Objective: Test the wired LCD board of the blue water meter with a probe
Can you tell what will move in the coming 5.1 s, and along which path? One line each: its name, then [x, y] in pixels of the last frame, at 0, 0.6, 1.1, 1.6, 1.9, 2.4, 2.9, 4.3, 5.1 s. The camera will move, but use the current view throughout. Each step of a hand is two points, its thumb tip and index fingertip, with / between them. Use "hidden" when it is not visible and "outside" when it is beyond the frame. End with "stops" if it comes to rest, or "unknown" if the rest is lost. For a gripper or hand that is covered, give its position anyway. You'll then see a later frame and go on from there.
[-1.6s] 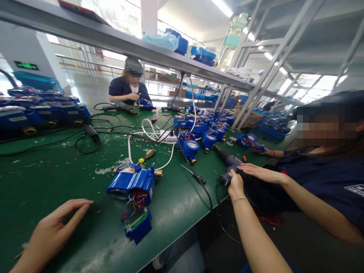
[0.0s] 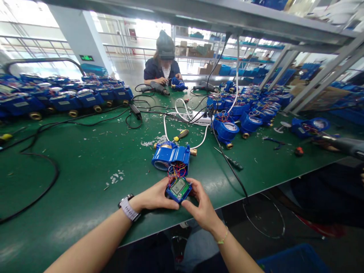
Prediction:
wired LCD board in blue housing: [179, 190] [169, 190] [160, 192] [174, 200] [176, 200] [175, 200] [174, 201] [170, 205] [173, 205]
green-handled screwdriver probe: [230, 160] [230, 160] [225, 187] [215, 241] [211, 229] [200, 215] [195, 215] [187, 215] [189, 218]
left hand: [179, 208]/[183, 180] [165, 205]/[173, 175] [161, 207]/[165, 176] [178, 220]/[185, 188] [178, 219]/[188, 191] [177, 221]/[187, 190] [177, 219]/[188, 187] [175, 218]/[184, 195] [180, 220]/[186, 193]
right hand: [183, 200]/[187, 181] [226, 163]/[231, 156] [236, 173]/[235, 174] [211, 237]/[205, 223] [209, 235]/[204, 214] [211, 231]/[198, 215] [208, 226]/[193, 217] [205, 223]/[188, 221] [204, 229]/[189, 224]

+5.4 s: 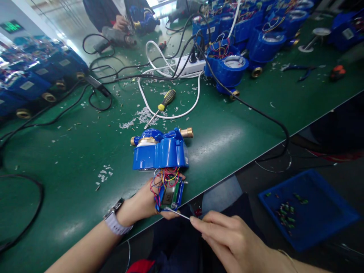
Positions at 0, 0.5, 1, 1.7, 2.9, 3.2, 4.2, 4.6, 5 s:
green-handled screwdriver probe: [188, 218] [181, 213] hidden hidden hidden hidden [194, 219] [183, 213] [176, 212]
left hand: [181, 213]/[182, 180] [178, 216]/[181, 178] [179, 213]/[181, 179] [179, 217]/[180, 177] [179, 211]/[179, 177] [179, 211]/[178, 174] [178, 217]/[179, 177] [177, 220]/[181, 177] [176, 220]/[181, 179]
right hand: [210, 233]/[188, 223] [195, 225]/[177, 205] [186, 222]/[162, 206] [208, 226]/[170, 212] [190, 220]/[164, 205] [187, 217]/[164, 199] [209, 224]/[198, 227] [208, 224]/[188, 217] [203, 228]/[180, 218]

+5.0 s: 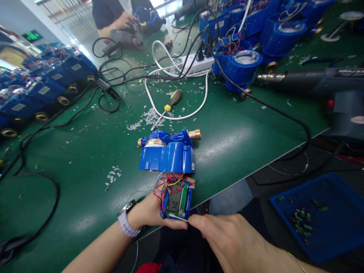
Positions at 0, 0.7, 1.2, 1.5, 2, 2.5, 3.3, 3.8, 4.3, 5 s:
wired LCD board in blue housing: [177, 201] [178, 202] [176, 201] [177, 203] [176, 202] [177, 201] [174, 207] [172, 211] [152, 214] [146, 208]
green-handled screwdriver probe: [185, 220] [186, 222] [181, 221] [183, 223] hidden hidden [215, 220] [201, 232] [171, 200] [155, 205]
left hand: [185, 229]/[190, 184] [183, 235]/[191, 188] [183, 233]/[191, 189] [182, 235]/[191, 189] [182, 230]/[191, 190] [183, 231]/[189, 185] [172, 253]/[191, 190] [160, 264]/[190, 194] [142, 247]/[173, 201] [149, 231]/[146, 186]
right hand: [214, 239]/[189, 226] [220, 242]/[192, 230] [211, 241]/[183, 222] [220, 248]/[186, 225] [205, 245]/[169, 212] [192, 238]/[167, 211] [216, 227]/[202, 227] [217, 241]/[191, 226] [201, 214]/[172, 204] [174, 215]/[157, 208]

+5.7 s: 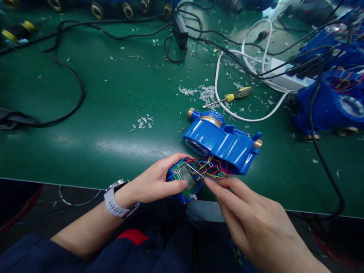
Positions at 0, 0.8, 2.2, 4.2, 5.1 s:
left hand: [190, 184]/[196, 163] [185, 174]/[198, 162] [186, 171]/[197, 161] [186, 167]/[189, 153] [187, 176]/[199, 157]
right hand: [227, 197]/[206, 181] [231, 202]/[206, 176] [224, 192]/[202, 175] [213, 204]/[208, 186] [226, 204]/[207, 181]

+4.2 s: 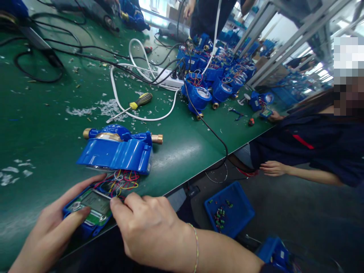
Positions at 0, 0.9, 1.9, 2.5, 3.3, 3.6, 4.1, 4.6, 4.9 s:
wired LCD board in blue housing: [92, 209] [95, 210] [96, 209] [90, 209] [97, 207] [99, 205] [98, 206] [96, 206] [94, 206]
green-handled screwdriver probe: [108, 198] [111, 196] [108, 194] [107, 193] [110, 191] [111, 191] [112, 192] [111, 190] [112, 189]
left hand: [93, 197]/[99, 178] [90, 207]/[105, 178] [91, 207]/[107, 179] [85, 206]/[100, 176] [92, 202]/[106, 178] [93, 202]/[108, 176] [92, 202]/[109, 177] [88, 204]/[104, 179] [89, 203]/[104, 178]
right hand: [122, 217]/[117, 202] [140, 205]/[116, 198] [139, 204]/[113, 194] [130, 198]/[111, 196] [141, 195]/[114, 193] [142, 198]/[116, 194] [143, 202]/[116, 193] [134, 195]/[116, 193] [132, 194]/[112, 192]

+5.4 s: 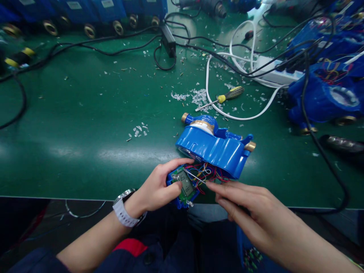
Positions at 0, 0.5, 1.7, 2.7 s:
green-handled screwdriver probe: [202, 181] [202, 181] [213, 182] [211, 177]
right hand: [224, 196]/[202, 185] [216, 193]/[201, 182] [240, 199]/[216, 187] [251, 202]/[217, 184]

